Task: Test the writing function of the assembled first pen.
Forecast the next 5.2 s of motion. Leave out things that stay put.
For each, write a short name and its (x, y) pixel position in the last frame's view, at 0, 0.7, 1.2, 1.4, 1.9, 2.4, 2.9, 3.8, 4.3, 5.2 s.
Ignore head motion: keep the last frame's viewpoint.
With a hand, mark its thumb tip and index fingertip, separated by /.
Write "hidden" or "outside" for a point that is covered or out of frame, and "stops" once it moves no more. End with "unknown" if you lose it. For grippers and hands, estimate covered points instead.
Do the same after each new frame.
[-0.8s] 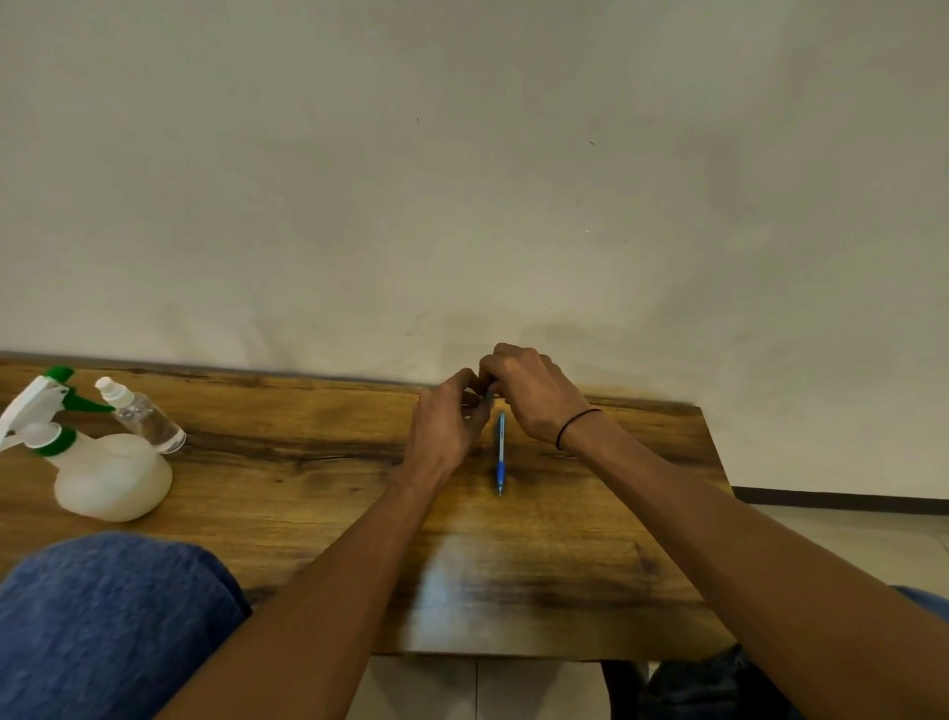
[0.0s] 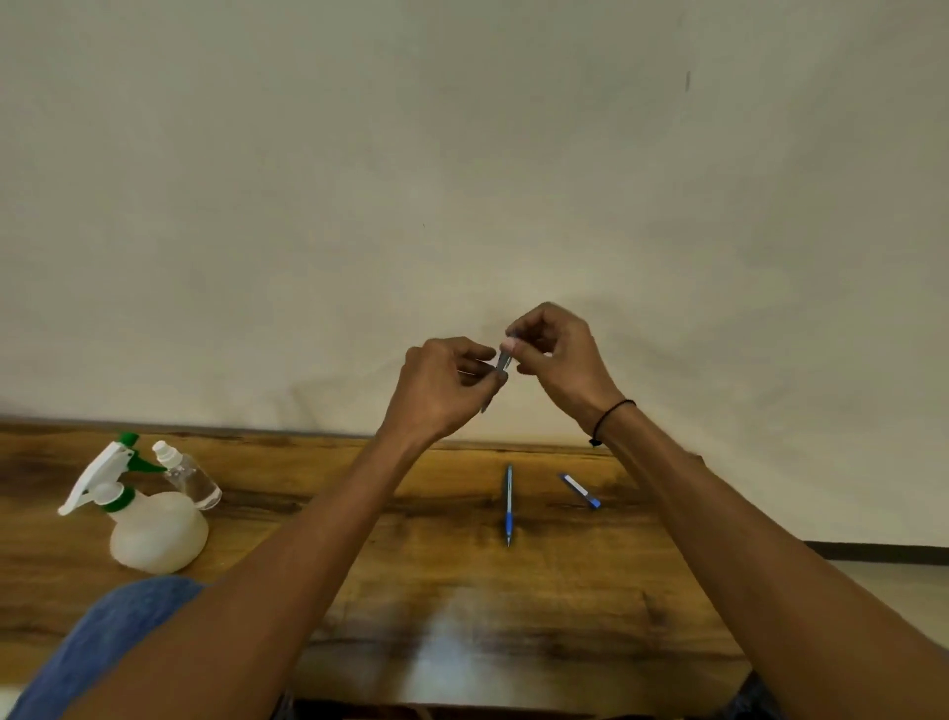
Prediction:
blue mechanical pen: (498, 371) (579, 289) (570, 268) (584, 269) (595, 268) (597, 276) (598, 271) (598, 265) stops
left hand: (500, 371)/(492, 353) (501, 319)/(500, 329) (520, 313)/(526, 328) (546, 331)/(560, 342) (556, 344)/(563, 351) (494, 337)/(514, 324) (493, 337)/(512, 323) (490, 337)/(510, 320) stops
right hand: (509, 342)/(513, 338) (589, 218)/(580, 261) (613, 183)/(576, 227) (638, 181)/(591, 225) (634, 190)/(605, 281) (638, 197)/(616, 276) (639, 185)/(617, 271) (640, 175)/(622, 266) (652, 176)/(625, 263) (652, 180)/(625, 265)

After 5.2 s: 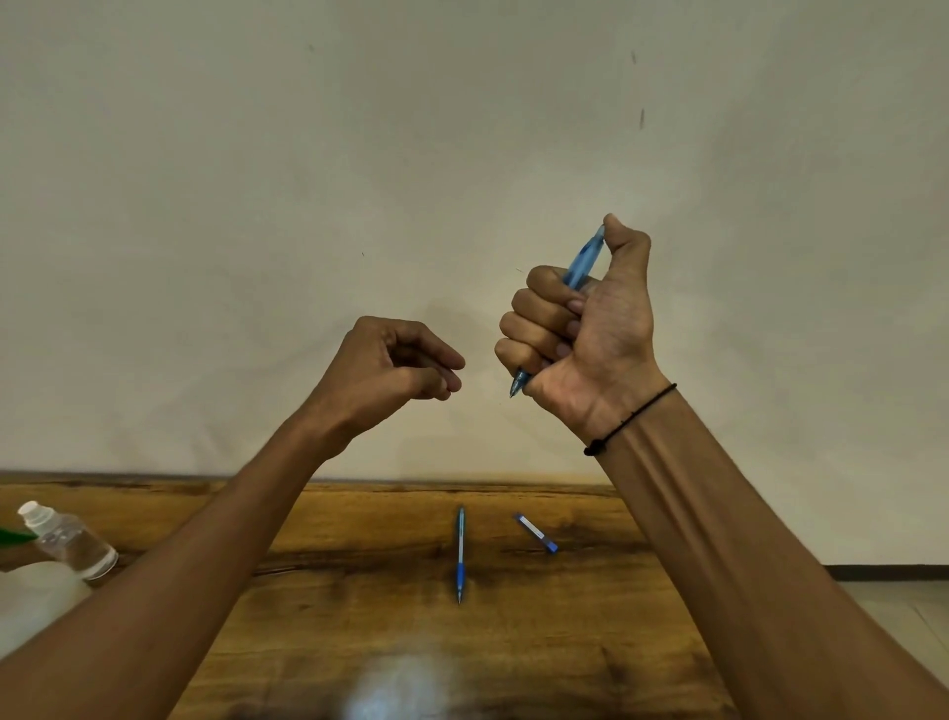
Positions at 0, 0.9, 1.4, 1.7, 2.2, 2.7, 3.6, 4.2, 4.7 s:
blue mechanical pen: (559, 309) (558, 312) (559, 313) (563, 311) (565, 311) (564, 315) (513, 413) (496, 537) (488, 553)
left hand: (432, 379)/(456, 362) (431, 384)/(453, 367) (433, 386)/(455, 367) (434, 386)/(455, 368) (434, 386)/(456, 369) (439, 385)/(460, 370) (476, 402)/(475, 416) (452, 429)/(437, 437) (454, 435)/(437, 442)
right hand: (608, 221)/(582, 312) (604, 223)/(584, 310) (608, 226)/(584, 311) (613, 224)/(589, 311) (615, 226)/(591, 311) (619, 229)/(587, 309) (502, 398)/(517, 389) (497, 510)/(501, 499) (485, 529)/(490, 512)

